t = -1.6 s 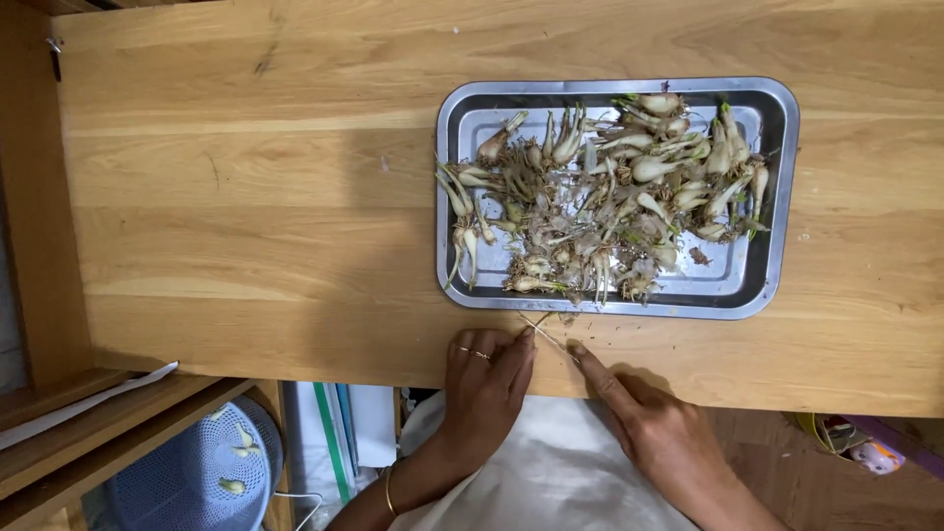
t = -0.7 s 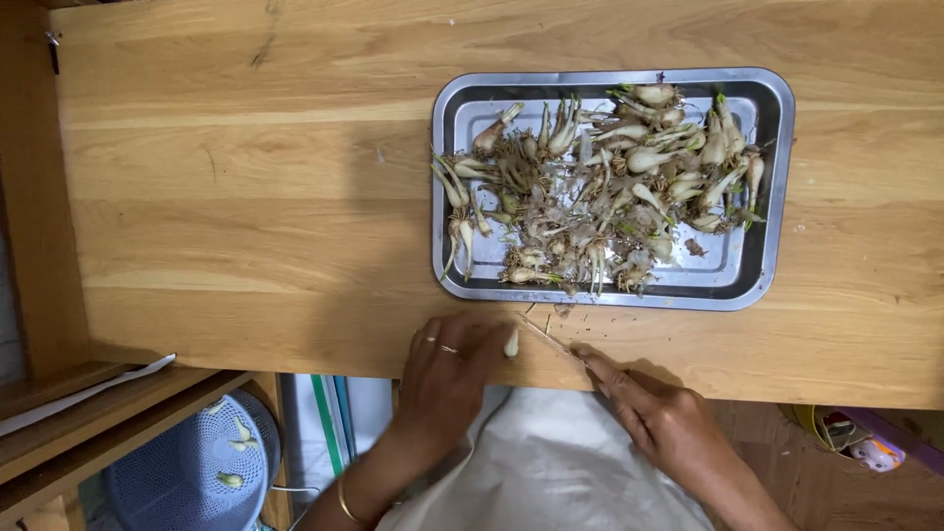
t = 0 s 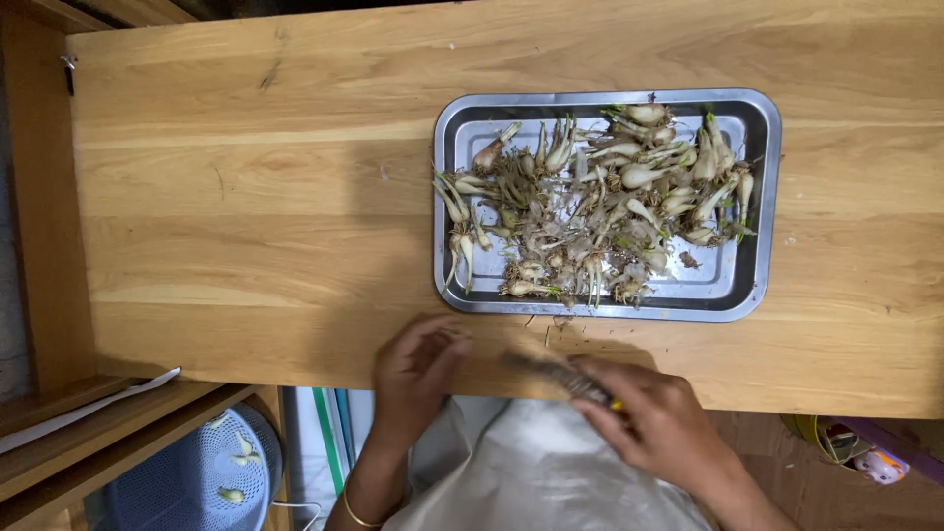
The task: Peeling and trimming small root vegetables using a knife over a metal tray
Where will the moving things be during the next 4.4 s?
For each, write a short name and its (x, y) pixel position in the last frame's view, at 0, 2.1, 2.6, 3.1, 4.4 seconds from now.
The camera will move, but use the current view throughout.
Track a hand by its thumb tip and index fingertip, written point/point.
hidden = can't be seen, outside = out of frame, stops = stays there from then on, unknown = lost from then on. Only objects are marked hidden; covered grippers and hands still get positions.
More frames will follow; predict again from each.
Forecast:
yellow-handled knife: (587, 389) (751, 264) (758, 282) (734, 257) (567, 300)
right hand: (580, 405)/(574, 362) (700, 252)/(687, 272) (704, 264)/(686, 284) (711, 279)/(690, 249) (587, 322)/(565, 275)

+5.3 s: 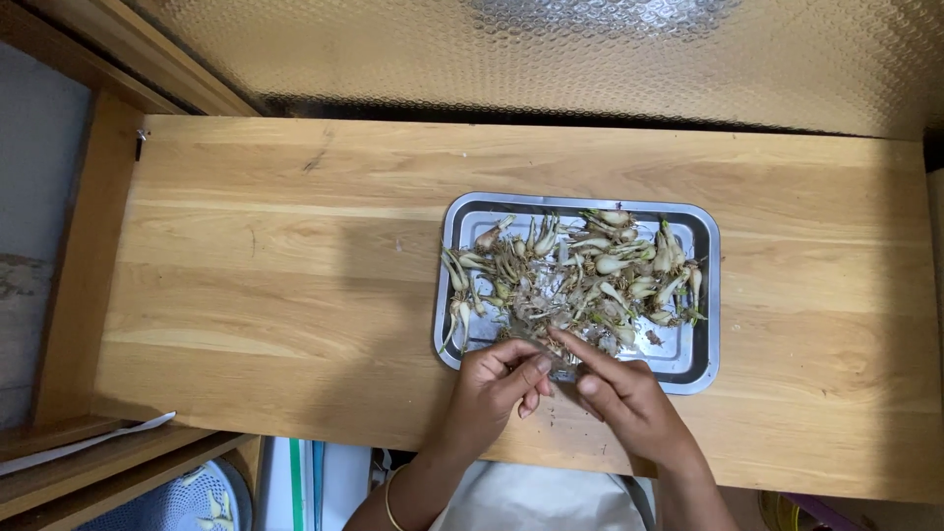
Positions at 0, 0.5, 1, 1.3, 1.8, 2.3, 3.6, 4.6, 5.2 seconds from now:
yellow-handled knife: (565, 369) (570, 344) (572, 355) (561, 371) (589, 343) (557, 362) (551, 370) (599, 341) (592, 348)
left hand: (544, 364)/(555, 356) (547, 362)/(553, 357) (554, 366)/(555, 363) (547, 368)/(549, 366) (548, 360)/(549, 352) (543, 362)/(537, 369) (539, 366)/(528, 368) (544, 364)/(547, 342) (548, 367)/(551, 348)
right hand: (582, 381)/(558, 331) (579, 364)/(559, 328) (581, 361)/(557, 333) (575, 385)/(565, 325) (592, 350)/(591, 292) (564, 385)/(556, 332) (567, 396)/(554, 347) (607, 371)/(590, 323) (592, 362)/(587, 313)

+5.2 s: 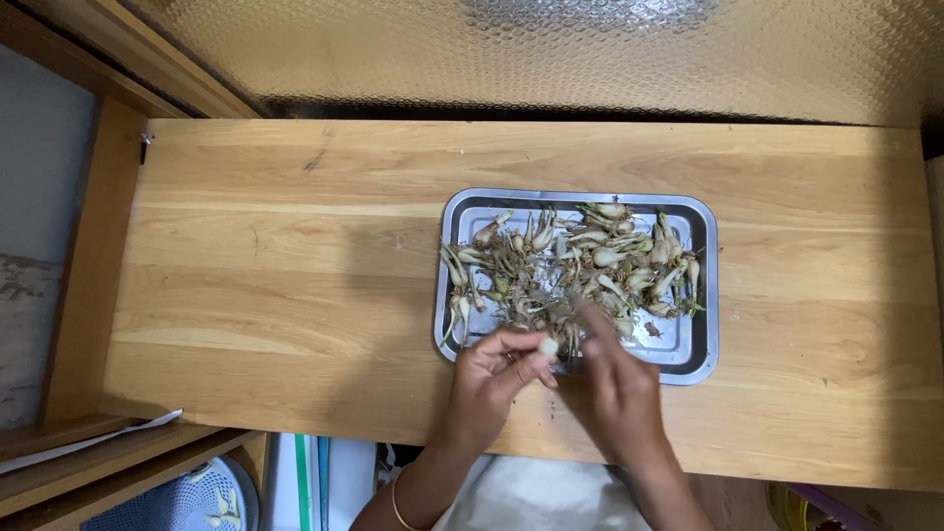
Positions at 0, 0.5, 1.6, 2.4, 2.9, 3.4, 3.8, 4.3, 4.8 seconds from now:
yellow-handled knife: (587, 339) (558, 359) (605, 345) (563, 365) (563, 367) (575, 371) (567, 368) (569, 370) (561, 377)
small white bulb with thin stem: (547, 348) (541, 362) (541, 349) (541, 364) (545, 367) (550, 360) (548, 365) (540, 352) (539, 370)
left hand: (544, 358)/(547, 340) (538, 360)/(533, 350) (543, 362)/(535, 349) (537, 363)/(540, 348) (542, 366)/(549, 366) (546, 373)/(551, 356) (545, 378)/(545, 364) (535, 362)/(547, 352) (539, 373)/(538, 371)
right hand: (587, 353)/(582, 304) (568, 382)/(558, 324) (610, 359)/(596, 346) (577, 385)/(560, 337) (579, 389)/(562, 336) (591, 387)/(561, 338) (581, 385)/(562, 345) (584, 384)/(559, 332) (574, 396)/(556, 346)

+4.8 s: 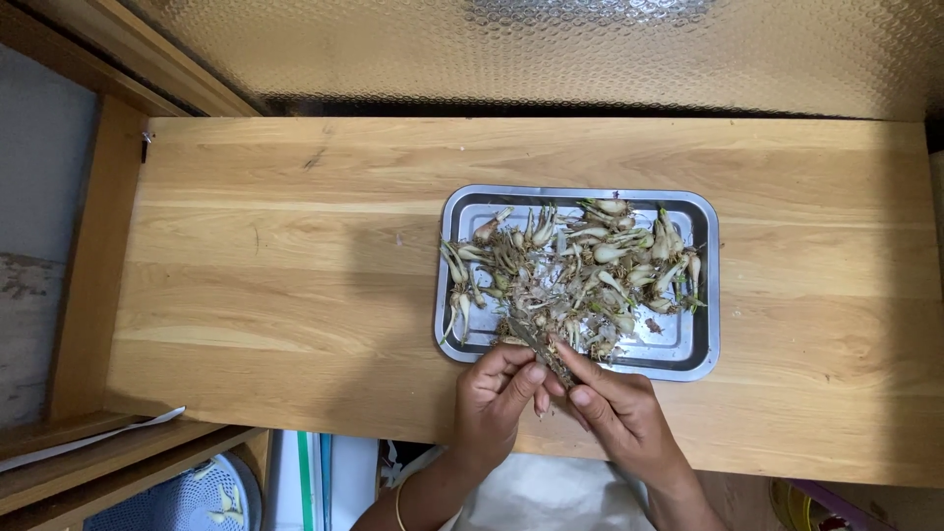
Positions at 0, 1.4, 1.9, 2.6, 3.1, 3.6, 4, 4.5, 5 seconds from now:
yellow-handled knife: (562, 373) (574, 377) (576, 383) (578, 378) (577, 377) (591, 376) (583, 382) (592, 374) (582, 377)
small white bulb with thin stem: (540, 366) (546, 354) (550, 370) (545, 371) (550, 363) (558, 372) (554, 369) (558, 370) (550, 361)
right hand: (575, 392)/(557, 342) (591, 393)/(569, 336) (596, 403)/(568, 356) (594, 383)/(563, 355) (593, 390)/(566, 337) (604, 370)/(562, 351) (598, 395)/(566, 354) (601, 371)/(563, 351) (595, 387)/(570, 349)

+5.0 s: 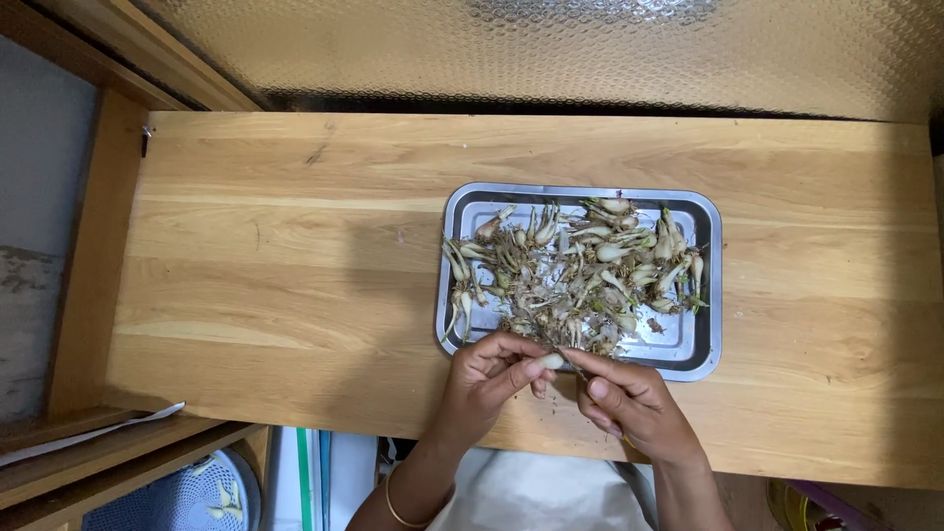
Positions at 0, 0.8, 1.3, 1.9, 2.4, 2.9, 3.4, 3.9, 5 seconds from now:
yellow-handled knife: (583, 378) (667, 313) (668, 315) (661, 316) (650, 333) (655, 339) (614, 344) (605, 351) (608, 343)
bulb with pinkish-brown skin: (490, 227) (490, 227) (490, 227) (490, 227) (490, 227) (490, 231) (537, 281) (565, 329) (560, 327)
right hand: (595, 388)/(570, 349) (676, 314)/(641, 289) (677, 315)/(641, 291) (668, 316)/(639, 314) (657, 334)/(631, 329) (664, 338)/(631, 327) (613, 348)/(621, 282) (614, 357)/(602, 307) (617, 355)/(600, 311)

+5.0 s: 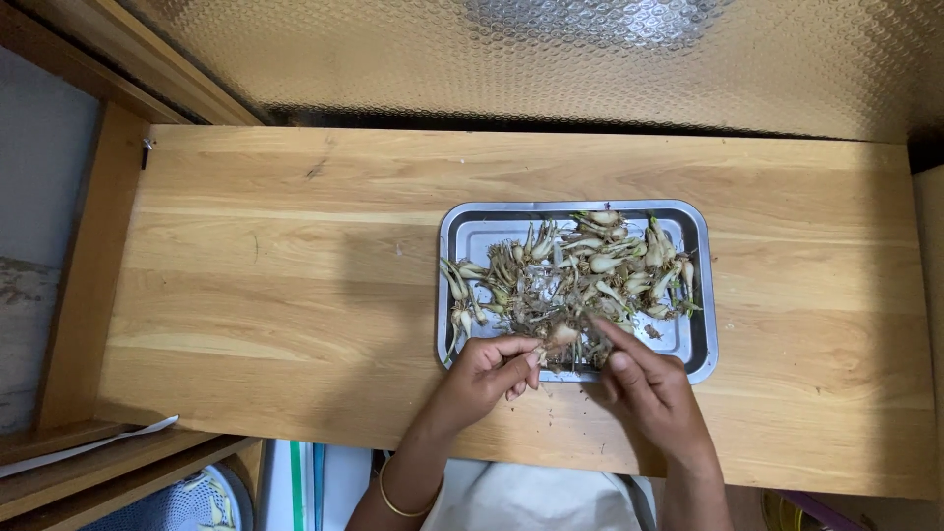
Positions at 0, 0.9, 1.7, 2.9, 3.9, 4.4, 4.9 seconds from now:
yellow-handled knife: (606, 354) (598, 352) (566, 358) (576, 363) (649, 353) (555, 370) (550, 366)
left hand: (535, 360)/(553, 353) (528, 362)/(542, 341) (521, 353)/(530, 327) (528, 355)/(539, 329) (520, 364)/(531, 338) (521, 354)/(525, 386) (524, 355)/(529, 391)
right hand: (615, 365)/(598, 322) (605, 363)/(590, 320) (571, 372)/(573, 314) (581, 376)/(594, 305) (670, 312)/(676, 277) (564, 384)/(571, 311) (557, 383)/(576, 308)

